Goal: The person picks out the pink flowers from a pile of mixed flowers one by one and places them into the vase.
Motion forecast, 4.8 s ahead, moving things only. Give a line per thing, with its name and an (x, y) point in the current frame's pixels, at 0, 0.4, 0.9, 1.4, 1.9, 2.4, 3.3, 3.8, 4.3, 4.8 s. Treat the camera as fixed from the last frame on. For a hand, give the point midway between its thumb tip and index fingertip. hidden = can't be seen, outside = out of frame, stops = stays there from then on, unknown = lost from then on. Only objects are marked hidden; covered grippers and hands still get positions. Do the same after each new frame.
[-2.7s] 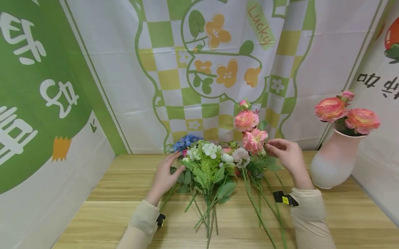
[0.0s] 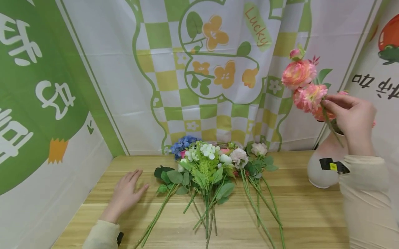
pink peony stem with two blooms and a bud: (305, 86) (308, 80) (311, 72) (317, 66) (315, 79) (315, 92) (320, 100) (321, 106) (318, 111) (319, 113)
left hand: (141, 175) (135, 178) (130, 179) (127, 179) (128, 180) (126, 181) (122, 183) (123, 182) unknown
right hand: (314, 99) (318, 92) (321, 86) (325, 82) (324, 91) (327, 102) (331, 110) (331, 114) (329, 118) (329, 121)

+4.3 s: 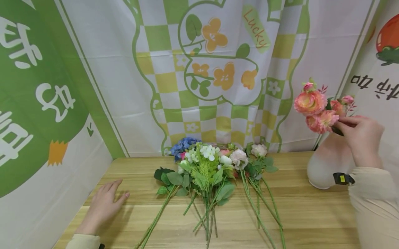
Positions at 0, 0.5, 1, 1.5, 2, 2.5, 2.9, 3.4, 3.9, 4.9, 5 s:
pink peony stem with two blooms and a bud: (317, 112) (318, 114) (319, 115) (320, 116) (319, 117) (321, 122) stops
right hand: (328, 119) (329, 122) (331, 125) (331, 126) (329, 126) (332, 126) (341, 119) (338, 114) (300, 128) (271, 141) (268, 142)

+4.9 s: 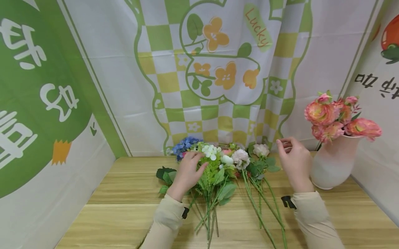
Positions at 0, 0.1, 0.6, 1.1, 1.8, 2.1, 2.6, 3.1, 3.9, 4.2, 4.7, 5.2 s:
left hand: (202, 158) (205, 159) (216, 162) (225, 167) (223, 168) (224, 167) (226, 167) (227, 164) (227, 164) (228, 161) (231, 160) (232, 161)
right hand: (272, 141) (270, 142) (267, 145) (262, 151) (263, 149) (265, 148) (265, 148) (265, 148) (268, 147) (269, 147) (271, 146) (272, 146)

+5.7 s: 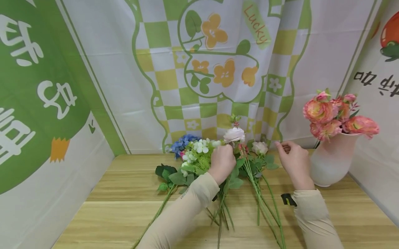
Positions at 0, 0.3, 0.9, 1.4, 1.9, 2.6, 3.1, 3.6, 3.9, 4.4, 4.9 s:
single pink rose with green leaves: (243, 149) (248, 155) (245, 149) (241, 143) (237, 138) (226, 135) (215, 134) (209, 137) (207, 139) stops
left hand: (224, 155) (230, 161) (233, 157) (234, 154) (229, 150) (224, 147) (219, 145) (215, 145) stops
right hand: (271, 144) (271, 144) (271, 144) (266, 145) (256, 146) (244, 146) (235, 147) (224, 151) (223, 152) (221, 154) (221, 155)

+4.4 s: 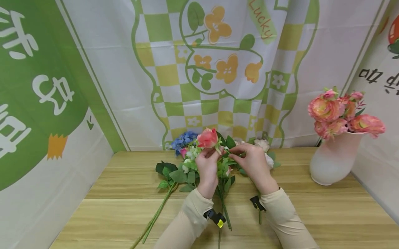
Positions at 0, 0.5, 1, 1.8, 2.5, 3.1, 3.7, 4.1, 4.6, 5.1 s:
single pink rose with green leaves: (208, 138) (210, 138) (211, 137) (239, 119) (258, 108) (275, 105) (300, 98) (314, 89) (328, 70) (340, 56)
left hand: (215, 145) (217, 146) (217, 147) (194, 150) (175, 156) (160, 159) (143, 160) unknown
right hand: (223, 153) (223, 153) (225, 152) (247, 138) (264, 128) (284, 124) (311, 119) (323, 110) (333, 96) (344, 83)

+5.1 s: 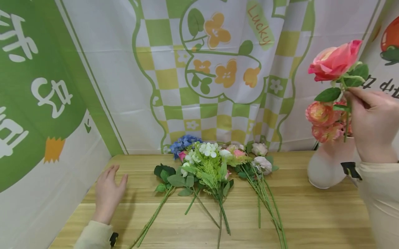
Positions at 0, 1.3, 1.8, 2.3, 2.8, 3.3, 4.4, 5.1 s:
single pink rose with green leaves: (335, 62) (343, 62) (341, 73) (344, 78) (342, 85) (343, 87) (342, 90) (342, 91)
left hand: (119, 169) (111, 176) (111, 176) (110, 176) (107, 177) stops
right hand: (340, 88) (346, 88) (344, 98) (344, 104) (340, 113) (338, 116) (339, 119) (337, 122)

